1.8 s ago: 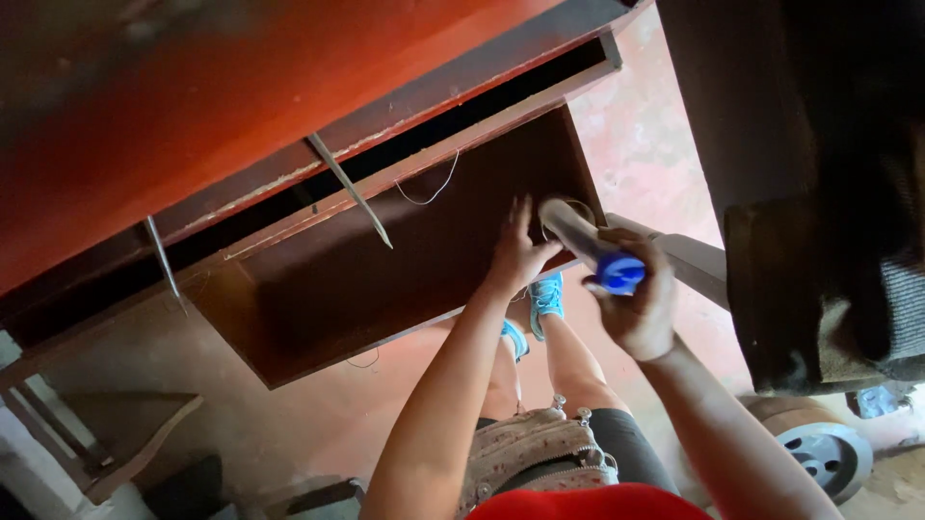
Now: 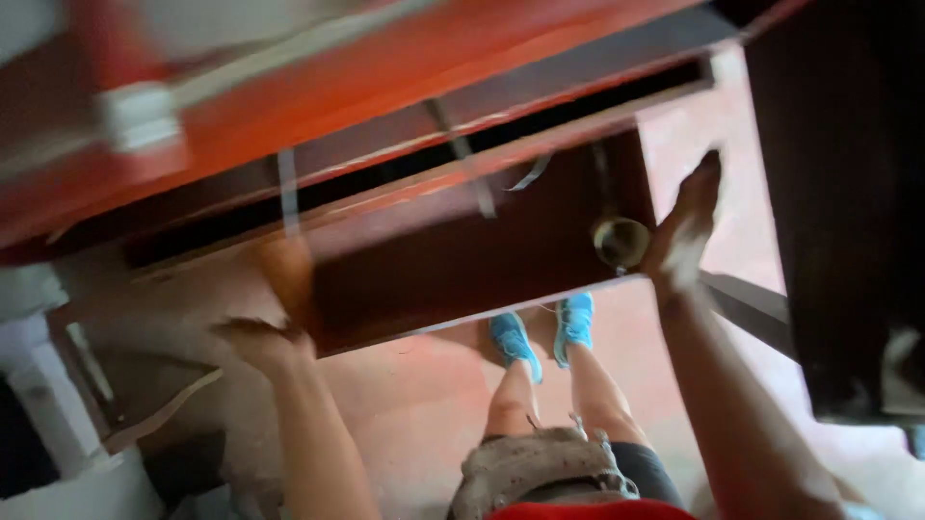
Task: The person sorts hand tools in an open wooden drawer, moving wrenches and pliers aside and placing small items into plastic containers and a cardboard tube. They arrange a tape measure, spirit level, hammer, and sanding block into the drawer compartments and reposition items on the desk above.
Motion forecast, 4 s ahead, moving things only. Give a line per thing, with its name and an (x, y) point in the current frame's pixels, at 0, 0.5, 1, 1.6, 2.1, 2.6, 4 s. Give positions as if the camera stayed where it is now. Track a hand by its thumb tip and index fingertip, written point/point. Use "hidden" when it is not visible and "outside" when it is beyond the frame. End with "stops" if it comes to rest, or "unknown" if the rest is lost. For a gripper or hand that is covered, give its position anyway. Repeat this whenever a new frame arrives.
shallow red wooden drawer: (426, 176) (451, 193) (483, 174) (460, 198) (464, 201) (440, 194) (440, 194)
left hand: (220, 306)/(238, 313) (124, 269)/(143, 239) (147, 279)/(168, 225) (159, 291)/(177, 253) (135, 328)/(103, 284) (288, 309)/(262, 324) (406, 355)/(387, 346)

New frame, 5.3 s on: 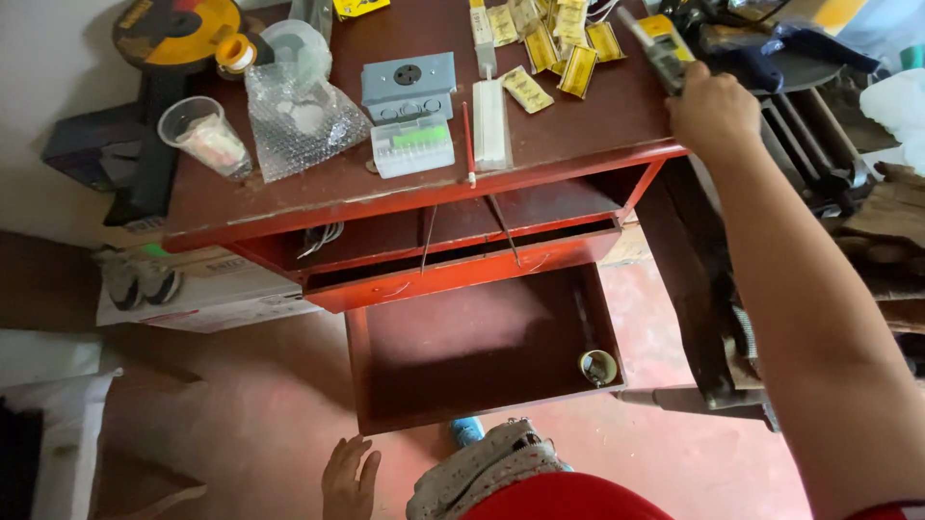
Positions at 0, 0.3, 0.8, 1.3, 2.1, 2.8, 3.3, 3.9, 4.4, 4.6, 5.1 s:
yellow spirit level: (669, 51) (695, 134) (502, 366) (501, 374) (516, 365) (520, 360) (512, 357) (510, 360) (526, 369) (518, 368) (532, 366)
metal tap wrench: (662, 61) (715, 136) (503, 380) (510, 384) (515, 373) (515, 373) (515, 373) (550, 331) (518, 345) (519, 354) (526, 353)
left hand: (378, 456)/(370, 446) (427, 405)/(423, 385) (462, 384)/(453, 375) (471, 388)/(459, 382) (479, 359)/(477, 353) (485, 363)/(492, 360) (474, 358)/(486, 351) (477, 359)/(480, 353) (480, 366)/(483, 361) (471, 370)/(468, 355) (487, 369)/(493, 354)
right hand: (671, 100)/(704, 81) (708, 194)/(722, 157) (521, 375)/(505, 358) (526, 378)/(519, 374) (562, 392)/(553, 390) (539, 371)/(536, 369) (545, 368)/(547, 379) (593, 336)/(586, 335) (547, 338)/(549, 343) (547, 342)/(549, 351) (562, 386)/(560, 380)

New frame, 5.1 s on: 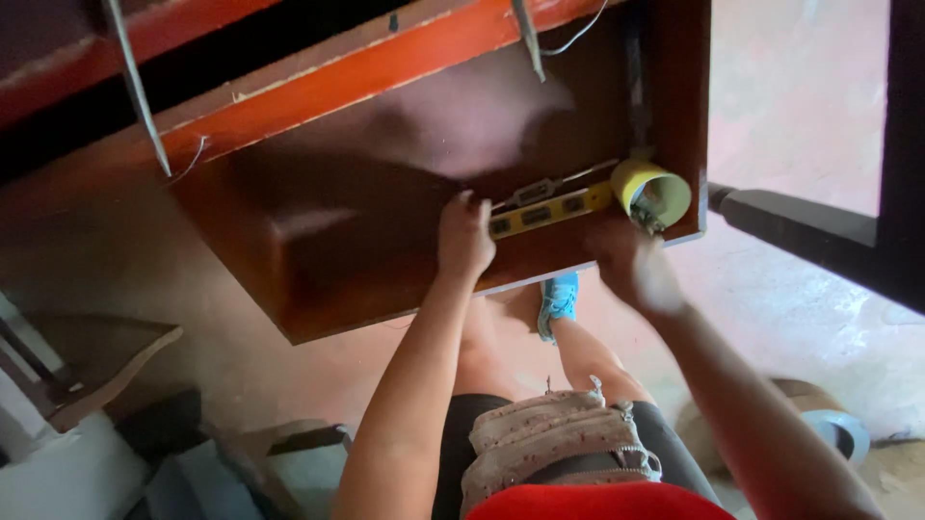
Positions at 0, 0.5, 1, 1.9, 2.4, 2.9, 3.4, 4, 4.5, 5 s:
yellow spirit level: (546, 212) (528, 202) stops
metal tap wrench: (535, 192) (526, 193) (529, 187) (514, 175) (532, 172) (415, 218) (414, 225) (405, 233) (386, 269) (386, 269)
left hand: (479, 227)/(485, 201) (542, 192)/(546, 193) (502, 203)/(523, 176) (387, 349)/(398, 347) (404, 303)/(402, 295) (391, 306)/(385, 289) (388, 314)/(394, 310) (393, 306)/(394, 306) (396, 366)/(371, 327) (431, 480)/(431, 418)
right hand: (598, 258)/(595, 249) (600, 309)/(589, 306) (608, 294)/(601, 290) (533, 189)/(535, 188) (564, 184)/(538, 157) (410, 225)/(408, 212) (430, 206)/(430, 200) (416, 228)/(415, 227) (419, 305)/(417, 329) outside

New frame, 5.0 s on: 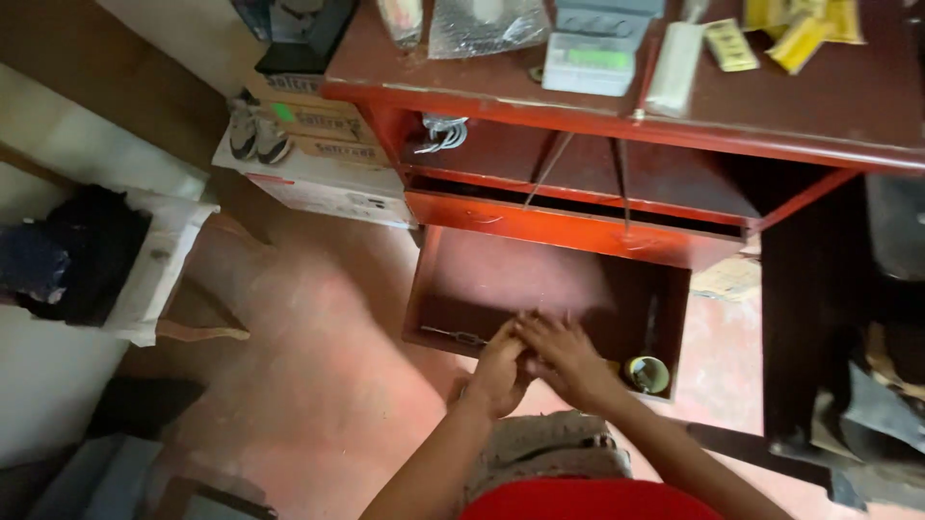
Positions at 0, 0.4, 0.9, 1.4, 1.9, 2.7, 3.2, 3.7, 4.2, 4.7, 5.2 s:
small clear plastic case with green insert: (588, 64) (588, 64) (595, 72) (498, 281) (499, 297) (582, 308) (598, 320) (621, 343) stops
left hand: (529, 336)/(537, 316) (469, 330)/(479, 320) (407, 300)/(414, 291) (479, 284)/(475, 267) (474, 289)/(477, 273) (584, 313)/(574, 296) (590, 318)/(595, 298) (623, 328)/(613, 329) (583, 375)/(598, 310) (380, 329)/(376, 311) (371, 287)/(371, 261)
right hand: (536, 361)/(523, 320) (632, 70)/(635, 35) (598, 118)/(616, 44) (506, 288)/(513, 262) (519, 305)/(518, 282) (610, 412)/(604, 412) (604, 426)/(599, 425) (636, 393)/(619, 392) (639, 331)/(576, 319) (730, 72)/(731, 51) (738, 63)/(751, 41)

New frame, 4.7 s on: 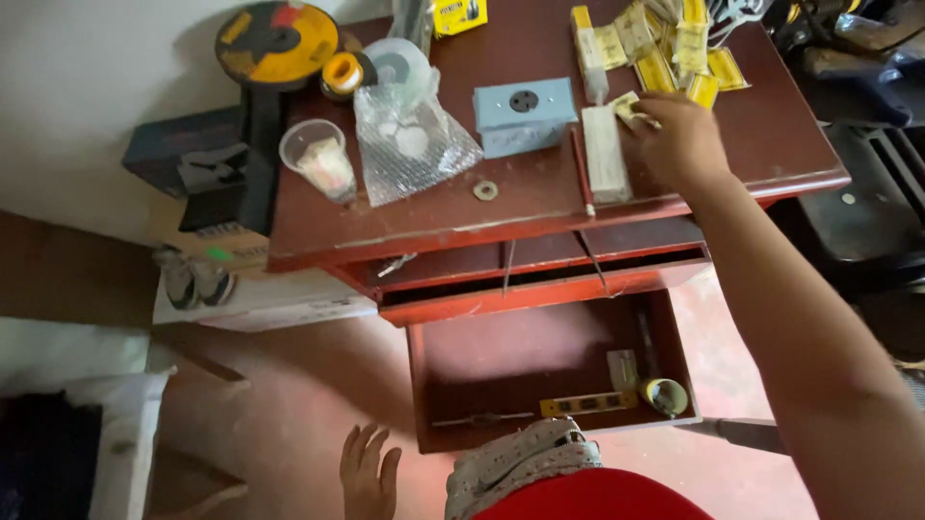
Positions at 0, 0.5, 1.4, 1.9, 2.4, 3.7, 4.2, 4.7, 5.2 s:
yellow Stanley box: (460, 14) (460, 14) (470, 5) (485, 12) (603, 108) (433, 367) (437, 386) (447, 403) (447, 403)
left hand: (398, 452)/(388, 434) (377, 417)/(369, 391) (486, 166)/(467, 149) (471, 162)/(451, 148) (607, 184)/(506, 125) outside outside (405, 478)/(408, 475) (369, 208)/(299, 191)
right hand: (645, 128)/(639, 109) (647, 113)/(651, 90) (515, 22)/(499, 4) (508, 42)/outside (615, 140)/(637, 74) (462, 375)/(448, 353) (459, 389)/(448, 368) (508, 419)/(503, 395) (579, 391)/(574, 365)

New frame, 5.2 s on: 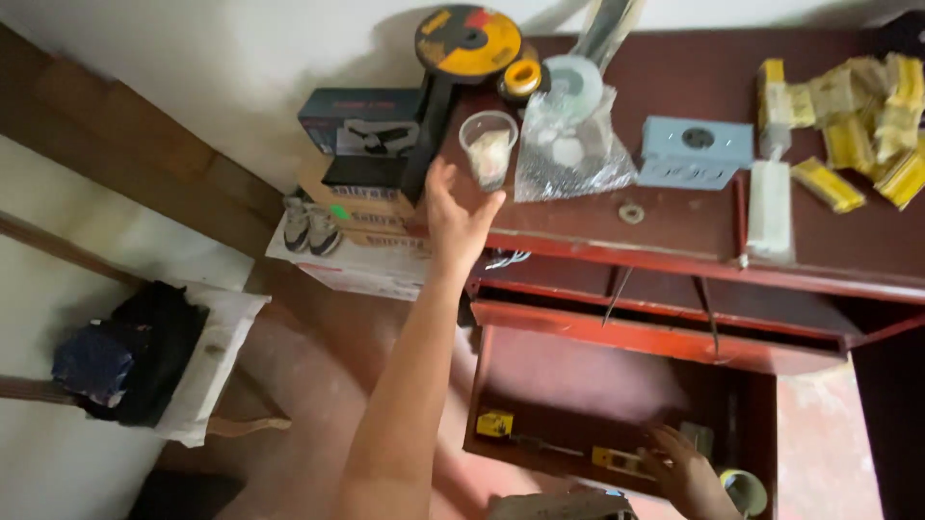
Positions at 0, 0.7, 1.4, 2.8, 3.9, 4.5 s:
small yellow tape roll: (522, 74) (511, 92) (528, 111) (542, 91) hidden (632, 31)
black tape roll: (525, 82) (512, 101) (526, 117) (526, 117) hidden (613, 36)
round clear plastic container: (569, 87) (569, 87) (569, 87) (569, 87) (592, 47) (588, 60)
left hand: (501, 198)/(441, 163) (502, 191)/(439, 159) (498, 191)/(436, 159) (499, 197)/(440, 166) (501, 161)/(423, 143) (573, 102)/(524, 76)
right hand: (643, 458)/(644, 427) (519, 111)/(524, 73) (470, 107)/(476, 67) (534, 113)/(542, 85) (565, 60)/(586, 43) (596, 74)/(622, 12)

